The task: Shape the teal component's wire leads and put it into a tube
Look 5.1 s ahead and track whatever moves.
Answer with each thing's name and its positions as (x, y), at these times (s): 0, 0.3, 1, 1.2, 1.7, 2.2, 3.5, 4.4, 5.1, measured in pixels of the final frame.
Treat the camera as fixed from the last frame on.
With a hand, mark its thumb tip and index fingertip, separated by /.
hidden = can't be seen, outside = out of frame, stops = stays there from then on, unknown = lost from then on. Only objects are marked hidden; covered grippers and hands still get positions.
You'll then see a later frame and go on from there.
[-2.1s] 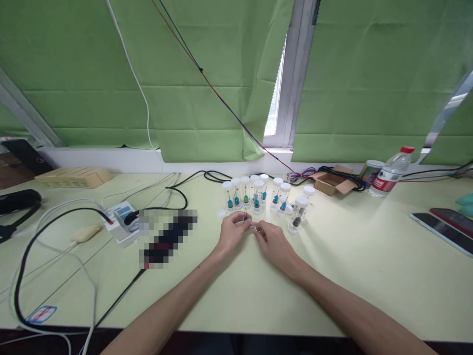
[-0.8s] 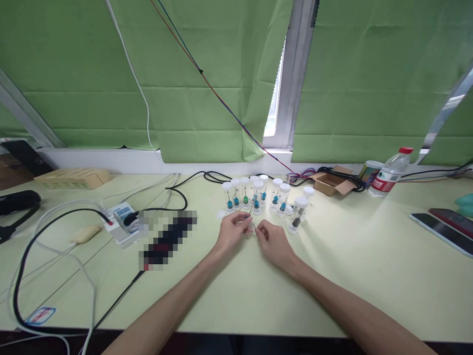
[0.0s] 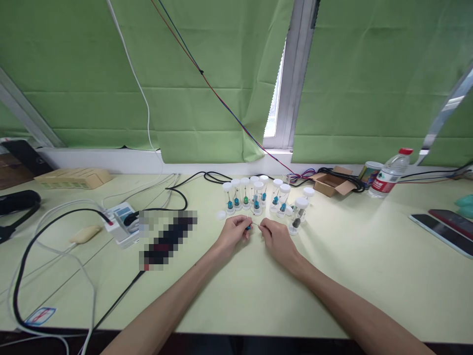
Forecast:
right hand: (263, 225)/(263, 235) (263, 226)/(262, 235) (257, 224)/(265, 232) (258, 225)/(267, 232) (258, 223)/(265, 231) (258, 225)/(256, 224) (263, 217)/(267, 231) stops

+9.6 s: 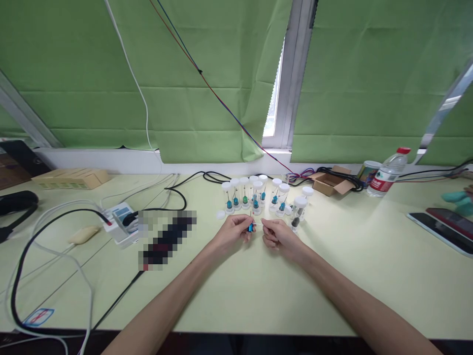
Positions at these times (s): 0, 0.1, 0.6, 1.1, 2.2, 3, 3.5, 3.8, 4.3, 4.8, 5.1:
right hand: (260, 218)/(269, 233) (260, 217)/(268, 232) (260, 224)/(269, 236) (261, 226)/(256, 230) (258, 219)/(260, 234) (260, 220)/(266, 232) (262, 221)/(269, 231) (262, 216)/(264, 227) (262, 218)/(263, 220) (264, 214)/(270, 226) (264, 214)/(270, 225)

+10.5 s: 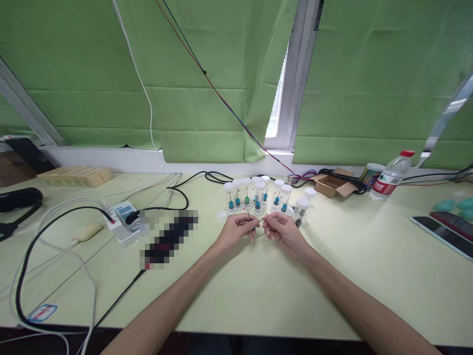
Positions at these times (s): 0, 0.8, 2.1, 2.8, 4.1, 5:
right hand: (269, 216)/(268, 223) (266, 218)/(265, 211) (265, 219)/(270, 231) (264, 220)/(263, 220) (264, 218)/(265, 221) (262, 218)/(267, 232)

